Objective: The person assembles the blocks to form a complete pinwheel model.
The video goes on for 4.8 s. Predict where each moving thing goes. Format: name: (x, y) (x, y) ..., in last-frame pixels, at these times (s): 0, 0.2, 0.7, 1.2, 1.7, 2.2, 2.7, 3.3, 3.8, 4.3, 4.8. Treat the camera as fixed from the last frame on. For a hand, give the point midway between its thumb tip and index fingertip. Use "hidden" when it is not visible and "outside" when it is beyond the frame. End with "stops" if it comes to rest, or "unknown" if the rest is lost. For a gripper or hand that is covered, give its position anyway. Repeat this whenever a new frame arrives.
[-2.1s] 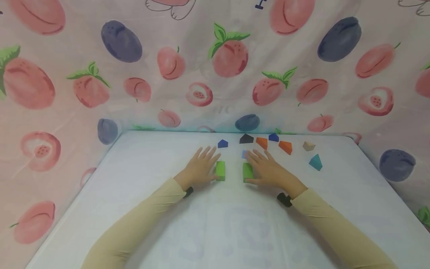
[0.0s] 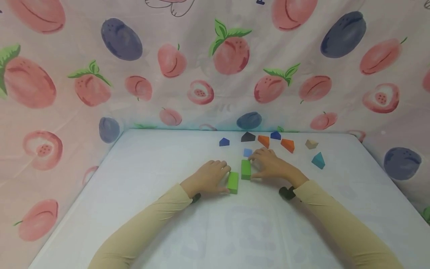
green rectangular block: (246, 170) (245, 169) (242, 167) (238, 165) stops
right hand: (250, 169) (249, 169) (246, 166) (242, 166) (242, 165) (242, 165) (241, 167) (242, 170) (242, 174) (249, 156) (249, 151)

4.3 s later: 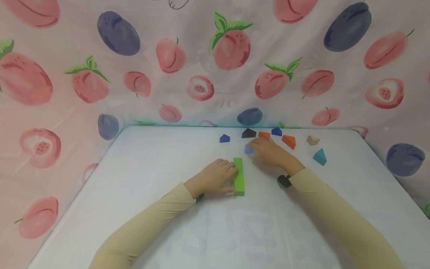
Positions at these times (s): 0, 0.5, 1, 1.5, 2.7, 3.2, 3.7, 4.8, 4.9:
light blue triangular block: (249, 150) (248, 150) (252, 150) (255, 151) (238, 155) stops
right hand: (250, 153) (249, 148) (253, 146) (257, 147) (241, 155) (241, 157) (242, 157) (237, 155) (237, 156)

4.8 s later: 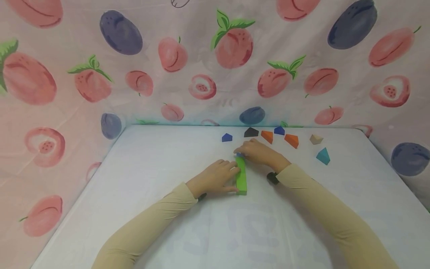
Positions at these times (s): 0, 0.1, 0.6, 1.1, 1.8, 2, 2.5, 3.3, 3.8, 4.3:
orange quadrilateral block: (292, 140) (292, 140) (292, 140) (292, 140) (292, 140) (292, 140) (292, 140) (290, 141) (283, 147) (269, 151)
right hand: (240, 155) (239, 155) (240, 156) (239, 156) (248, 150) (257, 147) (286, 139) (292, 140) (286, 146) (272, 149)

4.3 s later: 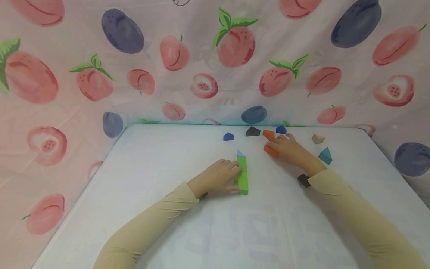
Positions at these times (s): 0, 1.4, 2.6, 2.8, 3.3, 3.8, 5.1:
orange quadrilateral block: (271, 151) (252, 152) (247, 153) (247, 153) (246, 154) hidden (247, 154)
right hand: (273, 149) (255, 148) (250, 155) (250, 155) (242, 154) (241, 156) (250, 154)

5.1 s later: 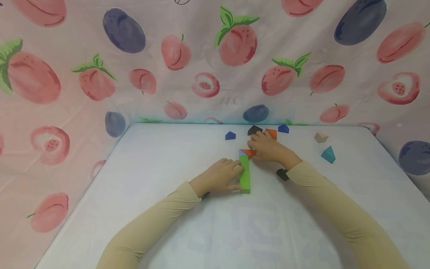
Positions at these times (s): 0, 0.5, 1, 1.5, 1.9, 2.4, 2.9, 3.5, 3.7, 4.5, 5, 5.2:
right hand: (252, 153) (250, 153) (247, 152) (245, 152) (245, 152) (268, 140) (269, 137) (273, 134) (276, 134) (285, 135) stops

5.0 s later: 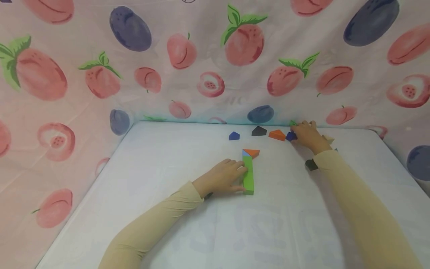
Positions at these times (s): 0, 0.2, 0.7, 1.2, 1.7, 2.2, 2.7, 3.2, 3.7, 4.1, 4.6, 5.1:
dark blue pentagonal block: (291, 137) (290, 138) (290, 143) (287, 145) (271, 145) (260, 144) (251, 143) (246, 145) stops
right hand: (292, 138) (292, 139) (292, 143) (289, 146) (273, 145) (260, 144) (254, 143) (249, 145) stops

